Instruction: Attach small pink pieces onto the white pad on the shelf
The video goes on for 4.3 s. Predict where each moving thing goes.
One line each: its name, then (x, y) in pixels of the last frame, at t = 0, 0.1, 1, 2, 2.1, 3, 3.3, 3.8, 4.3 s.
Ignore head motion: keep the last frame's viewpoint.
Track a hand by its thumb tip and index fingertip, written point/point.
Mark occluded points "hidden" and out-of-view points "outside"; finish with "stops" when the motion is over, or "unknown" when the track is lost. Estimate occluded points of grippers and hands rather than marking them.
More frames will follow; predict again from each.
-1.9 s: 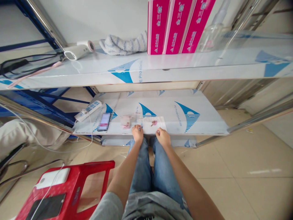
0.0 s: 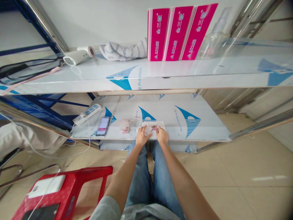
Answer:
small clear plastic bag: (148, 130) (149, 130) (149, 131) (148, 130) (148, 129) (147, 124) (146, 121) stops
left hand: (151, 134)/(147, 126) (151, 134)/(148, 126) (152, 135)/(149, 126) (151, 134)/(149, 127) (150, 134)/(149, 127) (149, 127)/(150, 122) (148, 124)/(148, 119) (151, 126)/(150, 120) (150, 123)/(147, 118)
right hand: (157, 130)/(157, 129) (157, 130)/(157, 130) (154, 130)/(153, 129) (155, 130)/(156, 130) (155, 130)/(155, 130) (156, 126)/(155, 127) (159, 127)/(158, 127) (160, 122)/(159, 122) (157, 125)/(156, 123)

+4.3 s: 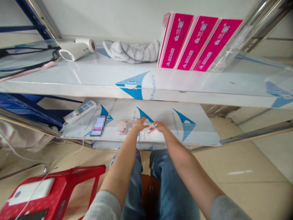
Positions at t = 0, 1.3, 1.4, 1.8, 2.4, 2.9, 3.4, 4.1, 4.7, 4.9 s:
right hand: (155, 128)/(154, 126) (154, 131)/(154, 129) (154, 129)/(154, 128) (149, 121)/(148, 121) (155, 133)/(156, 132) (155, 133)/(156, 132) (153, 133)/(155, 131) (152, 134)/(155, 131) (147, 120)/(148, 121) (149, 120)/(150, 120)

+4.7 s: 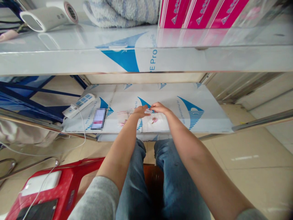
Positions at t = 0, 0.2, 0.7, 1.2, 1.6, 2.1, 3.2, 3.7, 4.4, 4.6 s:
left hand: (150, 115)/(148, 109) (149, 115)/(147, 109) (150, 115)/(147, 109) (150, 115)/(147, 109) (150, 115)/(147, 109) (150, 115)/(147, 108) (150, 110)/(146, 106) (145, 105)/(145, 107) stops
right hand: (149, 110)/(150, 111) (152, 109)/(152, 110) (153, 119)/(155, 117) (153, 120)/(155, 117) (153, 120)/(155, 118) (153, 109)/(153, 109) (150, 108)/(149, 108) (151, 105)/(149, 102) (150, 107)/(149, 107) (149, 106)/(148, 107)

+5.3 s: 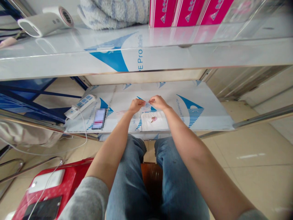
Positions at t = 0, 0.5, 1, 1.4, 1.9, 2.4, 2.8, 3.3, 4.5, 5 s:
small clear plastic bag: (146, 105) (122, 113) (122, 116) hidden hidden hidden hidden hidden hidden hidden
small clear plastic bag: hidden (136, 116) (136, 116) (136, 116) (137, 117) (144, 102) (144, 102) (146, 101) (150, 105) (148, 107)
left hand: (146, 105)/(146, 104) (121, 106)/(121, 107) (121, 110)/(120, 107) (135, 120)/(135, 119) (135, 120)/(136, 121) (140, 98)/(140, 99) (139, 99)/(139, 99) (141, 99)/(144, 99) (154, 110)/(150, 102) (152, 112)/(148, 106)
right hand: (149, 103)/(148, 103) (147, 105)/(147, 104) (149, 107)/(148, 106) (149, 107)/(148, 107) (150, 108)/(150, 107) (150, 101)/(149, 102) (152, 102)/(152, 100) (153, 102)/(153, 99) (151, 104)/(151, 102) (157, 117)/(157, 116)

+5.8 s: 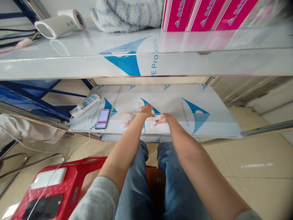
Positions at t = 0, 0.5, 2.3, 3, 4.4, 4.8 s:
right hand: (157, 124)/(161, 122) (156, 112)/(156, 112) unknown

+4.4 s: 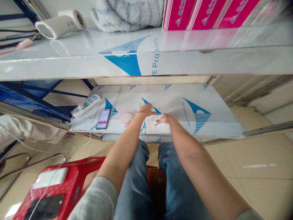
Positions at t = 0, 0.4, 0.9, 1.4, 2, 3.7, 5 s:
right hand: (158, 124)/(161, 122) (158, 108)/(158, 109) (155, 106)/(155, 107) (161, 122)/(161, 121) (160, 125)/(160, 123) unknown

